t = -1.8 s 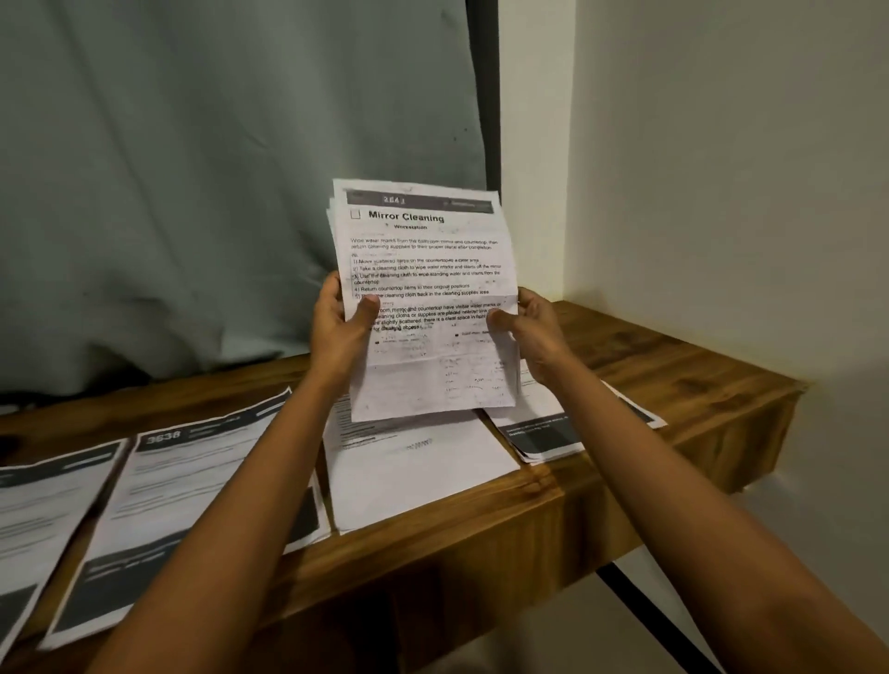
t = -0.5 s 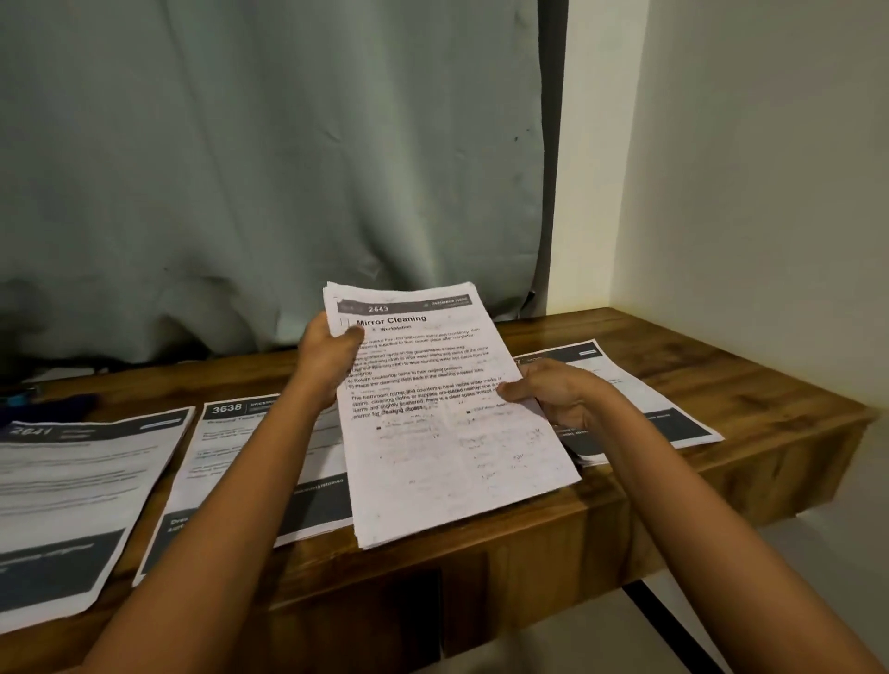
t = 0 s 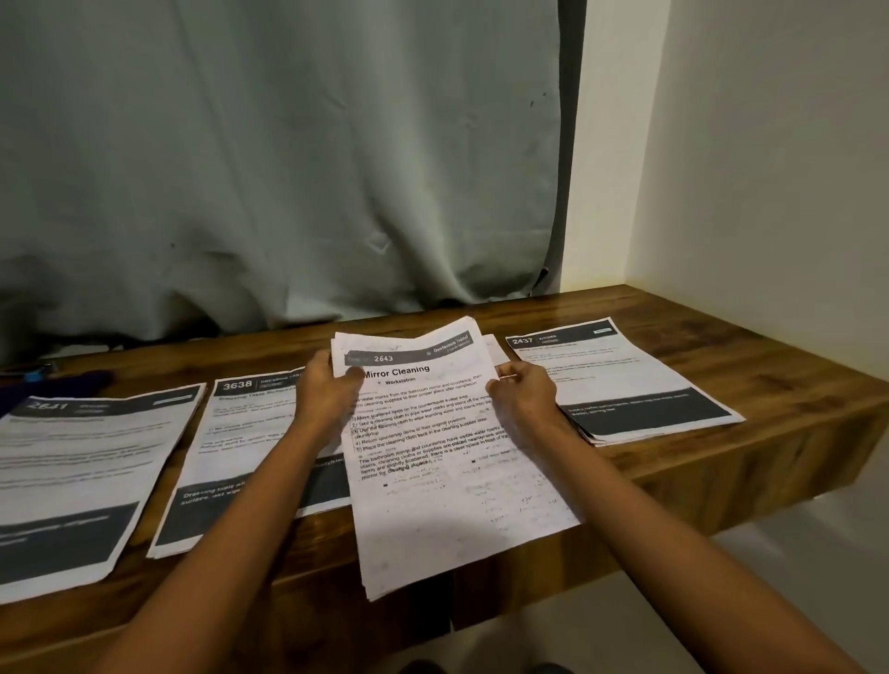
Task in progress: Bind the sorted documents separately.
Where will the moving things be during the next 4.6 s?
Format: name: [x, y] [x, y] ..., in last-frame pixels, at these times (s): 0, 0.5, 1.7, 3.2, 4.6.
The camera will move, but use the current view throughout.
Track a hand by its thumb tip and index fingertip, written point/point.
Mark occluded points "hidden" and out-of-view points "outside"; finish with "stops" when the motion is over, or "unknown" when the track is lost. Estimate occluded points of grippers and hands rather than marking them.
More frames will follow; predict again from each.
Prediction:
Mirror Cleaning sheet: [442, 447] [439, 450] [441, 450] [406, 425] [287, 493]
left hand: [361, 368]/[355, 354] [342, 362]/[344, 345] [338, 361]/[338, 361] [331, 372]/[332, 358] [205, 438]/[171, 400]
right hand: [490, 387]/[490, 377] [485, 380]/[488, 374] [486, 376]/[489, 370] [482, 345]/[479, 350] [524, 259]/[527, 260]

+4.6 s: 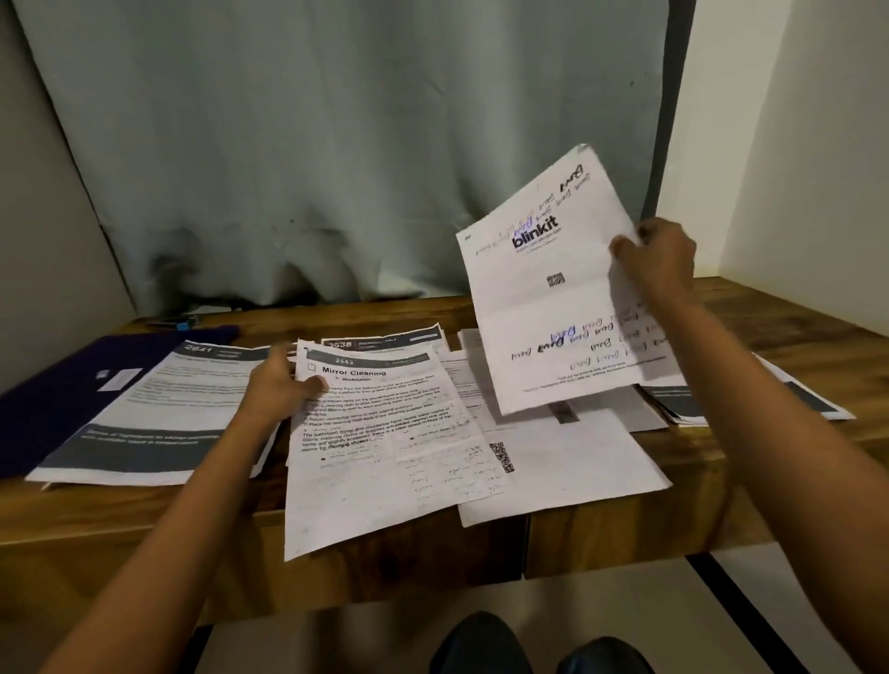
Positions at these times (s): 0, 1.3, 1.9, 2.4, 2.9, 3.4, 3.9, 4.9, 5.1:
blinkit sheet with handwriting: [563, 285] [392, 435] [391, 438] [391, 438] [391, 438] [391, 438] [391, 438] hidden hidden
papers with QR code and photo page: [535, 431] [524, 418] [563, 349] [446, 354] [381, 426] [389, 431] [381, 407] [358, 387] [374, 406]
white printed text sheet: hidden hidden [571, 473] [571, 473] [571, 473] [534, 426] [544, 396] [445, 429] [461, 451]
left hand: [326, 382]/[299, 348] [413, 454]/[406, 405] [415, 455]/[406, 406] [283, 361]/[293, 338] [406, 480]/[393, 417] [421, 516]/[422, 444] [381, 434]/[378, 475] [334, 447]/[351, 416] [389, 465]/[401, 424]
right hand: [622, 238]/[623, 240] [550, 398]/[577, 389] [629, 292]/[623, 291] [504, 305]/[510, 308] [451, 378]/[453, 367] [562, 395]/[577, 381] [590, 351]/[605, 345] [487, 363]/[486, 366] [493, 382]/[480, 386]

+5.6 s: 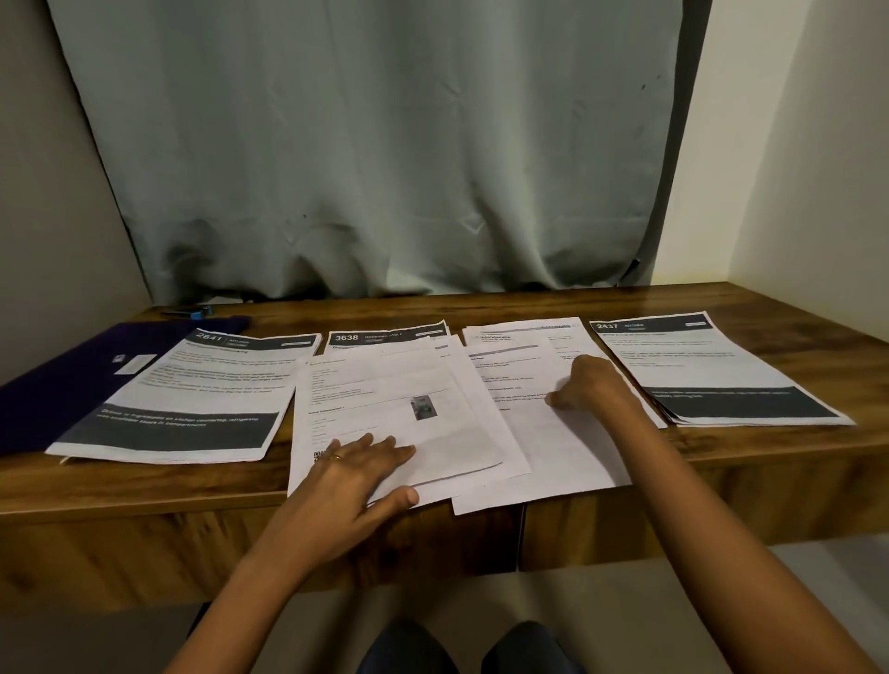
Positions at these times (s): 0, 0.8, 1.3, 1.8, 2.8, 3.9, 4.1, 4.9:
papers with QR code and photo page: [389, 414] [356, 386] [357, 384] [398, 411] [394, 426] [383, 438] [383, 451] [408, 444]
white printed text sheet: [549, 424] [575, 321] [500, 387] [503, 436] hidden hidden hidden hidden
left hand: [411, 496]/[417, 439] [342, 434]/[352, 442] [348, 436]/[359, 428] [413, 457]/[416, 418] [340, 427]/[305, 417] [315, 520]/[310, 507] [325, 544]/[325, 527] [332, 448]/[337, 431]
right hand: [546, 398]/[575, 379] [627, 277]/[641, 285] [533, 339]/[548, 347] [484, 356]/[489, 375] [450, 405]/[462, 390] [484, 452]/[491, 461] [478, 464]/[496, 461] [477, 434]/[469, 420]

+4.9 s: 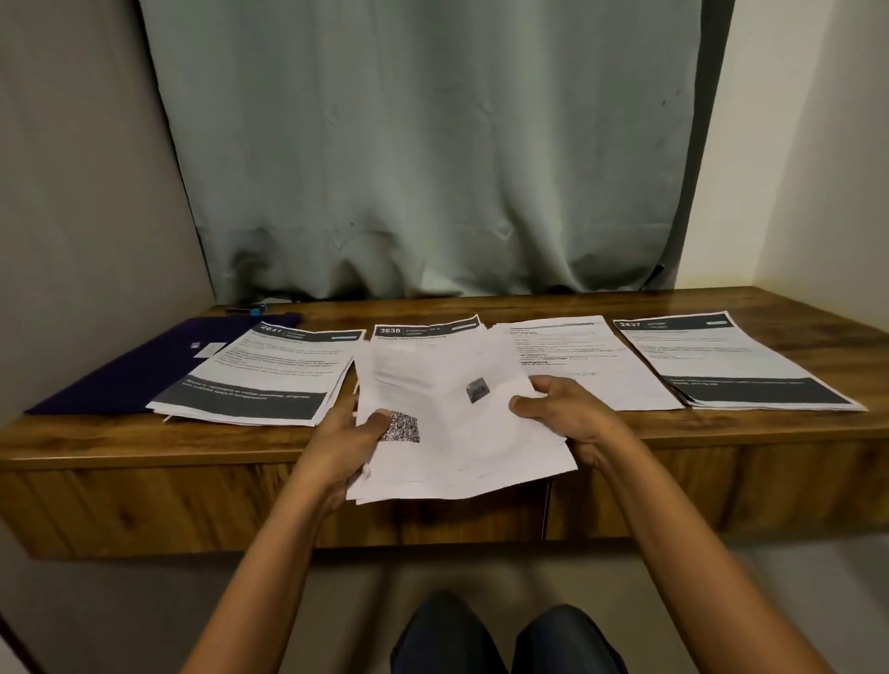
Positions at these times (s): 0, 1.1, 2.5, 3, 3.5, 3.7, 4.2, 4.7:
papers with QR code and photo page: [450, 410] [439, 270] [429, 276] [429, 278] [430, 277] [427, 280] [435, 279] [453, 259]
left hand: [387, 410]/[390, 397] [394, 249]/[378, 241] [385, 182]/[392, 194] [372, 168]/[391, 170] [387, 166]/[400, 163] [378, 166]/[390, 172] [372, 162]/[387, 167] [398, 246]/[410, 249]
right hand: [509, 402]/[502, 392] [483, 292]/[500, 269] [493, 168]/[486, 174] [515, 170]/[503, 170] [427, 172]/[423, 175] [452, 173]/[453, 183] [500, 195]/[494, 202] [501, 230]/[494, 231]

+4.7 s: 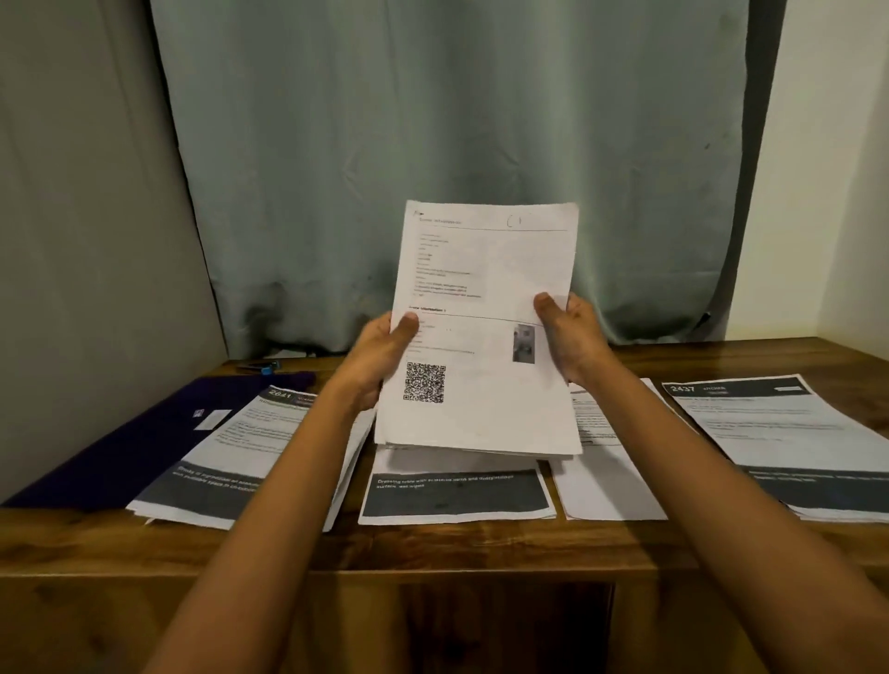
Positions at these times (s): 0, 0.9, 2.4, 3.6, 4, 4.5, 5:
papers with QR code and photo page: [481, 328] [486, 317] [682, 306] [760, 339] outside outside outside
left hand: [418, 316]/[432, 317] [418, 387]/[427, 375] [614, 319]/[608, 300] [687, 345]/[689, 333] [863, 372]/[862, 377] outside/[886, 461] outside
right hand: [536, 294]/[528, 295] [541, 367]/[534, 358] [760, 344]/[747, 335] [848, 410]/[851, 396] outside outside outside

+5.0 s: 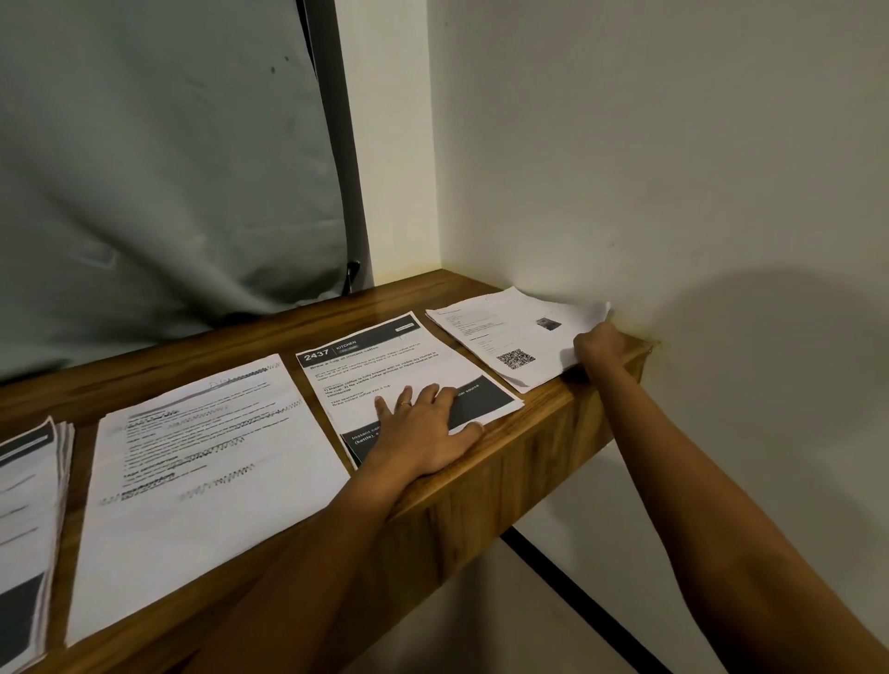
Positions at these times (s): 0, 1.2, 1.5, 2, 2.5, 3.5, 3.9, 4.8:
left hand: [481, 420]/[455, 384] [176, 464]/[150, 414] outside outside outside unknown
right hand: [587, 341]/[592, 341] [223, 403]/[216, 402] outside outside outside outside outside outside

